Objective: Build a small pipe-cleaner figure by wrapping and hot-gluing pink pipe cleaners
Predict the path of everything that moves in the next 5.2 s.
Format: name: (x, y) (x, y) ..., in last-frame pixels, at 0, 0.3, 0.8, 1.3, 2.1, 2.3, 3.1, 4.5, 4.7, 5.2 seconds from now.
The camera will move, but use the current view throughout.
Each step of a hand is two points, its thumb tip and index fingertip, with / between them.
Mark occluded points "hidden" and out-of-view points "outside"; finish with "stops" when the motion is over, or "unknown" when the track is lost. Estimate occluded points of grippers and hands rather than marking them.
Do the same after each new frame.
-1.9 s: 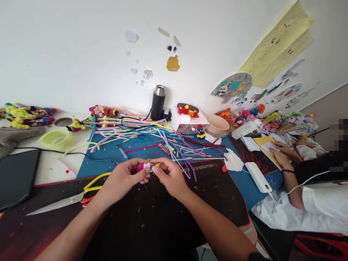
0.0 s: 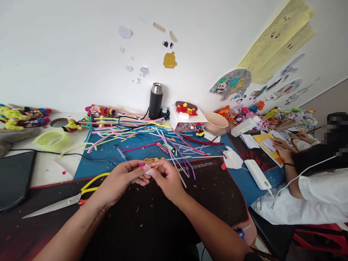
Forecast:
small pink and blue pipe-cleaner figure: (147, 170) (147, 170) (146, 167) (133, 157) (133, 153) (135, 154) (136, 155) stops
left hand: (153, 167)/(151, 170) (153, 166)/(151, 169) (151, 164)/(148, 168) (135, 154)/(137, 157) (135, 154)/(137, 153) (138, 155)/(139, 153) (139, 156)/(140, 154) (140, 155)/(141, 156) stops
right hand: (149, 170)/(149, 168) (149, 170)/(150, 168) (147, 168)/(149, 166) (134, 158)/(136, 156) (134, 154)/(135, 152) (136, 154)/(137, 154) (138, 155)/(137, 154) (137, 157)/(139, 155) stops

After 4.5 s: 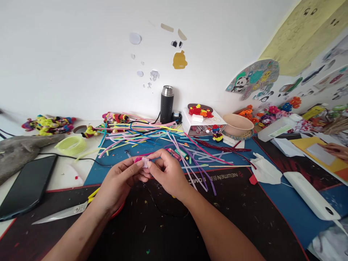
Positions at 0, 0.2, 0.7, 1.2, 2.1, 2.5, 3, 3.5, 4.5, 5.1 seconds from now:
left hand: (147, 161)/(149, 163) (147, 162)/(149, 163) (148, 162)/(150, 163) (147, 162)/(145, 158) (151, 164)/(146, 159) (151, 163)/(146, 158) (149, 163)/(144, 157) (149, 161)/(143, 158) (148, 170)/(142, 160) (147, 169)/(142, 154)
right hand: (145, 164)/(148, 161) (145, 163)/(148, 162) (145, 163)/(149, 162) (146, 162)/(148, 161) (148, 160)/(147, 159) (149, 158)/(148, 159) (149, 157)/(146, 158) (145, 162)/(146, 161) (147, 161)/(150, 164) (149, 158)/(150, 161)

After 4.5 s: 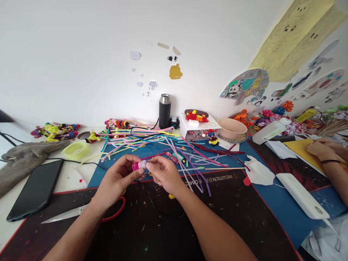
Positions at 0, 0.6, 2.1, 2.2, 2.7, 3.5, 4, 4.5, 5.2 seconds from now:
left hand: (147, 172)/(141, 163) (146, 171)/(142, 158) (144, 167)/(141, 156) (144, 166)/(140, 159) (143, 163)/(141, 159) (145, 167)/(142, 161) (143, 165)/(140, 161) (145, 167)/(143, 159) (141, 162)/(138, 159)
right hand: (145, 164)/(148, 167) (147, 161)/(149, 165) (151, 158)/(152, 166) (151, 158)/(152, 166) (149, 158)/(153, 169) (149, 158)/(154, 170) (148, 160)/(150, 169) stops

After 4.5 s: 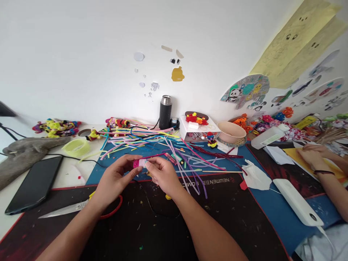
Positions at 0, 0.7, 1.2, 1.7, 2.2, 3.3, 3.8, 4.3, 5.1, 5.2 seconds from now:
small pink and blue pipe-cleaner figure: (141, 163) (136, 160) (97, 144) (104, 146) (113, 149) (126, 153) (140, 171) (131, 159) (128, 157) (128, 157)
long lavender pipe cleaner: (183, 164) (183, 164) (183, 164) (183, 164) (183, 164) (177, 150) (153, 199) (122, 194) (122, 188) (122, 189)
yellow hot glue gun: (168, 196) (168, 196) (168, 196) (168, 196) (168, 196) (168, 196) (168, 196) (168, 196) (164, 176) (165, 174)
left hand: (143, 167)/(142, 159) (140, 161)/(137, 158) (98, 146)/(97, 148) unknown
right hand: (144, 162)/(145, 165) (146, 161)/(143, 161) (154, 145)/(156, 153) (174, 141)/(176, 147) (172, 154)/(176, 154) (176, 142)/(181, 148) (146, 177)/(155, 181) (158, 174)/(163, 180) (163, 180)/(171, 184) (163, 176)/(171, 181)

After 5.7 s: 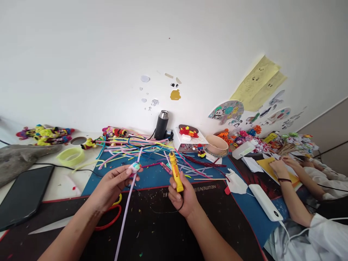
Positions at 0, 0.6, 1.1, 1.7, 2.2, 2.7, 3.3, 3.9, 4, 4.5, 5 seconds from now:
small pink and blue pipe-cleaner figure: (134, 167) (138, 171) (141, 172) (141, 173) stops
long lavender pipe cleaner: (128, 201) (131, 199) (132, 199) (132, 199) (133, 199) (133, 199) (133, 199) (134, 198) (134, 198) stops
yellow hot glue gun: (175, 169) (171, 166) (169, 164) (168, 165) (168, 164) stops
left hand: (134, 168)/(138, 167) (138, 172)/(141, 172) (140, 174)/(143, 173) stops
right hand: (179, 169)/(172, 179) (171, 168)/(163, 174) (166, 166)/(158, 171) (164, 167)/(159, 177) (164, 166)/(161, 179) (164, 166)/(163, 179) (164, 165)/(164, 178) stops

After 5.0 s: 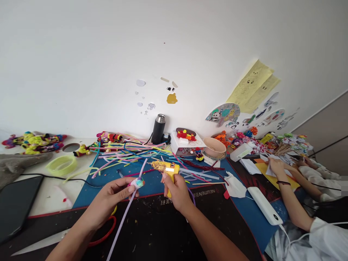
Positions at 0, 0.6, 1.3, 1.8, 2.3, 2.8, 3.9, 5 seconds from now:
long lavender pipe cleaner: (128, 207) (128, 209) (129, 209) (128, 210) (128, 210) (128, 210) (128, 211) (124, 214)
yellow hot glue gun: (168, 170) (167, 171) (167, 171) (166, 172) (166, 173) (166, 173) (166, 174) (163, 184)
right hand: (163, 171)/(162, 183) (162, 172)/(160, 184) (162, 172)/(160, 184) (161, 175)/(158, 186) (161, 176)/(157, 186) (160, 176)/(155, 185) (161, 176)/(155, 185) (161, 177)/(156, 190)

